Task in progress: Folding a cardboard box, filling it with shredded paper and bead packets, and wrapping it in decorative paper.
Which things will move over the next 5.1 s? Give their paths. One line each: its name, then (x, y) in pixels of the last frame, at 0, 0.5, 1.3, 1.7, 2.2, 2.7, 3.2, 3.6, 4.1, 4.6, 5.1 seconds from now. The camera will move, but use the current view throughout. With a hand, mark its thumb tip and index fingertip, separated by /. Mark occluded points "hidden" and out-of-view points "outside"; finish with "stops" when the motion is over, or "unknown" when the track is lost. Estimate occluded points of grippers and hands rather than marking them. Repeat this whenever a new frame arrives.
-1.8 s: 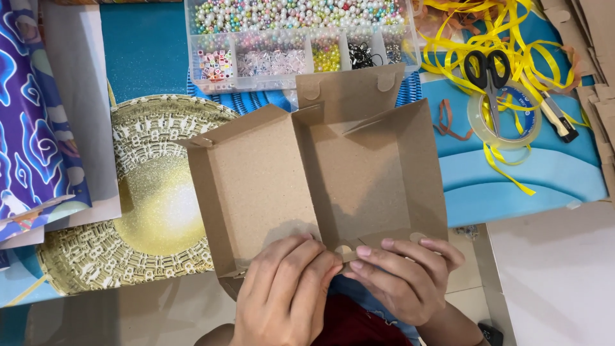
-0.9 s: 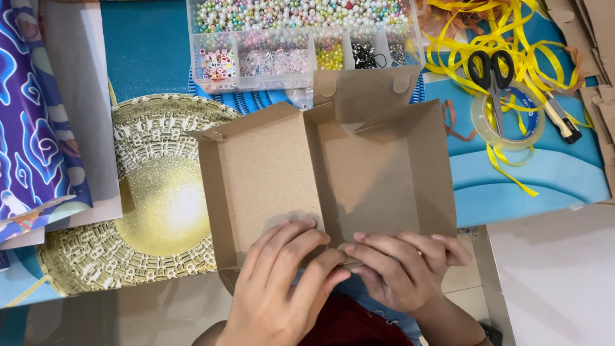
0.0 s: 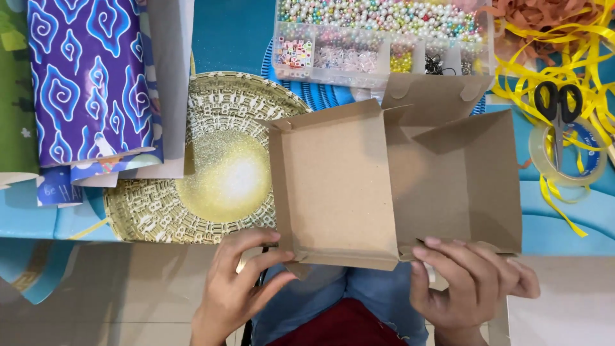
brown cardboard box with hinged lid: (392, 181) (405, 180) (410, 180) (414, 180) (416, 179) (414, 177) (414, 178) (408, 156) (456, 143) (430, 149) (415, 171)
left hand: (298, 275)/(287, 255) (299, 280)/(294, 271) (317, 285)/(318, 276) (322, 284)/(320, 271) (324, 280)/(318, 266) (327, 284)/(324, 276) (319, 272)/(325, 263) (298, 214)/(301, 218) (403, 182)/(416, 164) (383, 249)/(405, 222) (320, 218)/(326, 212)
right hand: (417, 253)/(421, 253) (342, 286)/(331, 275) (337, 281)/(336, 296) (339, 279)/(337, 291) (344, 282)/(343, 284) (340, 266)/(349, 267) (441, 315)/(438, 278) (536, 194)/(533, 177) (451, 252)/(454, 250) (392, 248)/(405, 243) (495, 210)/(513, 184)

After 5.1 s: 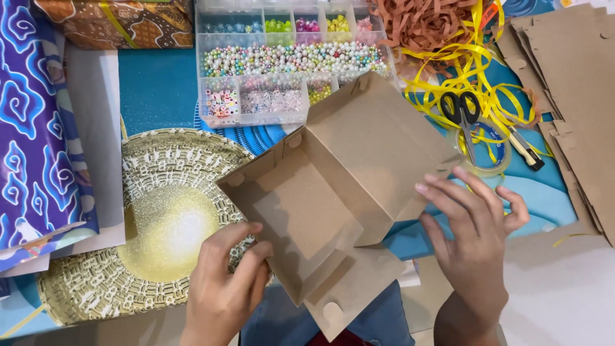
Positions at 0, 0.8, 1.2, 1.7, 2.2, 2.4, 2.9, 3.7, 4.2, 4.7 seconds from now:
brown cardboard box with hinged lid: (341, 192) (334, 180) (330, 180) (333, 180) (333, 178) (333, 176) (335, 176) (325, 178) (325, 184) (324, 186)
left hand: (264, 257)/(266, 250) (276, 282)/(275, 260) (276, 287)/(273, 276) (274, 285)/(275, 269) (273, 284)/(272, 275) (273, 283)/(273, 277) (288, 281)/(277, 274) (333, 256)/(341, 233) (329, 254)/(328, 249) (324, 251)/(323, 248)
right hand: (420, 211)/(424, 187) (326, 306)/(303, 304) (302, 289)/(299, 289) (304, 276)/(305, 294) (309, 269)/(303, 291) (307, 284)/(301, 288) (303, 272)/(313, 268) (347, 256)/(351, 255) (343, 266)/(347, 274) (338, 269)/(340, 278)

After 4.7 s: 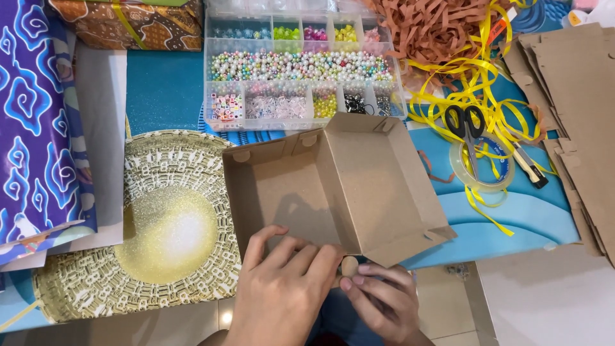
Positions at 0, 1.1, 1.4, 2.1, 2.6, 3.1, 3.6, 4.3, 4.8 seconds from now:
brown cardboard box with hinged lid: (333, 194) (327, 191) (326, 193) (332, 205) (329, 209) (324, 199) (329, 195) (317, 191) (301, 204)
left hand: (333, 259)/(332, 256) (356, 292)/(338, 250) (331, 269)/(339, 246) (402, 281)/(405, 262) (440, 272)/(446, 262) (424, 278)/(436, 268) (418, 281)/(430, 272) (432, 264)/(431, 242) (396, 253)/(402, 248)
right hand: (343, 278)/(345, 287) (360, 265)/(366, 273) (354, 261)/(370, 248) (456, 256)/(488, 250) (463, 252)/(468, 248) (429, 259)/(428, 260) (460, 247)/(460, 238) (425, 248)/(449, 248) (416, 251)/(427, 257)

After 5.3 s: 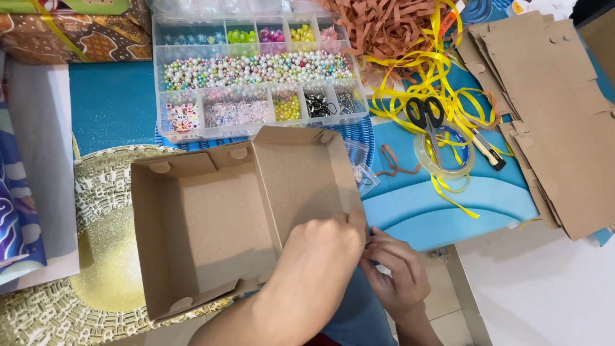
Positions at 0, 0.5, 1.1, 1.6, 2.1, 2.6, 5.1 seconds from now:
brown cardboard box with hinged lid: (252, 219) (254, 218) (262, 209) (267, 210) (269, 205) (265, 208) (286, 208)
left hand: (345, 244)/(346, 236) (353, 244)/(353, 242) (368, 249)/(367, 243) (372, 253)/(370, 248) (365, 252)/(364, 253) (370, 258)/(366, 250) (230, 257)/(229, 248)
right hand: (358, 252)/(369, 250) (362, 256)/(372, 259) (374, 251)/(378, 256) (377, 248)/(382, 258) (380, 245)/(387, 261) (369, 259)/(382, 241) outside

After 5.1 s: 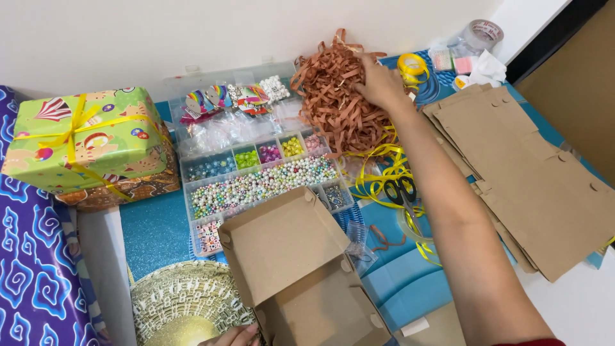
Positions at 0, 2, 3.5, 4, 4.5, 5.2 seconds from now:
brown cardboard box with hinged lid: (298, 277) (294, 277) (288, 268) stops
bunch of rust-brown shredded paper: (351, 72) hidden (301, 302) (318, 291) stops
left hand: (255, 333)/(253, 325) (241, 321)/(241, 308) outside/(281, 342) (329, 330)/(315, 273) (302, 322)/(300, 306) (318, 329)/(310, 288)

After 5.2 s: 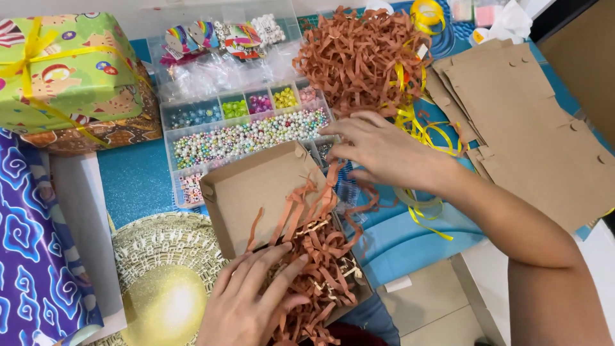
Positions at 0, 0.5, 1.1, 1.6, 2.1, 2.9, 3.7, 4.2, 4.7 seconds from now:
bunch of rust-brown shredded paper: (309, 264) (310, 270) (307, 274) (307, 253) (312, 271) (304, 269) (311, 270) (293, 275) (305, 278)
curled rust-brown paper strip: (370, 197) (370, 197) (370, 197) (370, 197) (370, 197) (370, 197) (370, 197) (371, 202) (367, 218)
left hand: (307, 298)/(300, 257) (323, 328)/(289, 247) (280, 286)/(285, 286) (318, 308)/(301, 245) (290, 290)/(304, 291) (256, 311)/(266, 320) (301, 265)/(293, 236) (233, 291)/(236, 257) (296, 300)/(275, 229)
right hand: (362, 177)/(336, 154) (378, 245)/(368, 235) (465, 105)/(452, 94) (329, 333)/(304, 324) (379, 187)/(373, 187) (364, 201)/(353, 196) (414, 61)/(427, 6) (379, 200)/(374, 203) (357, 215)/(352, 206)

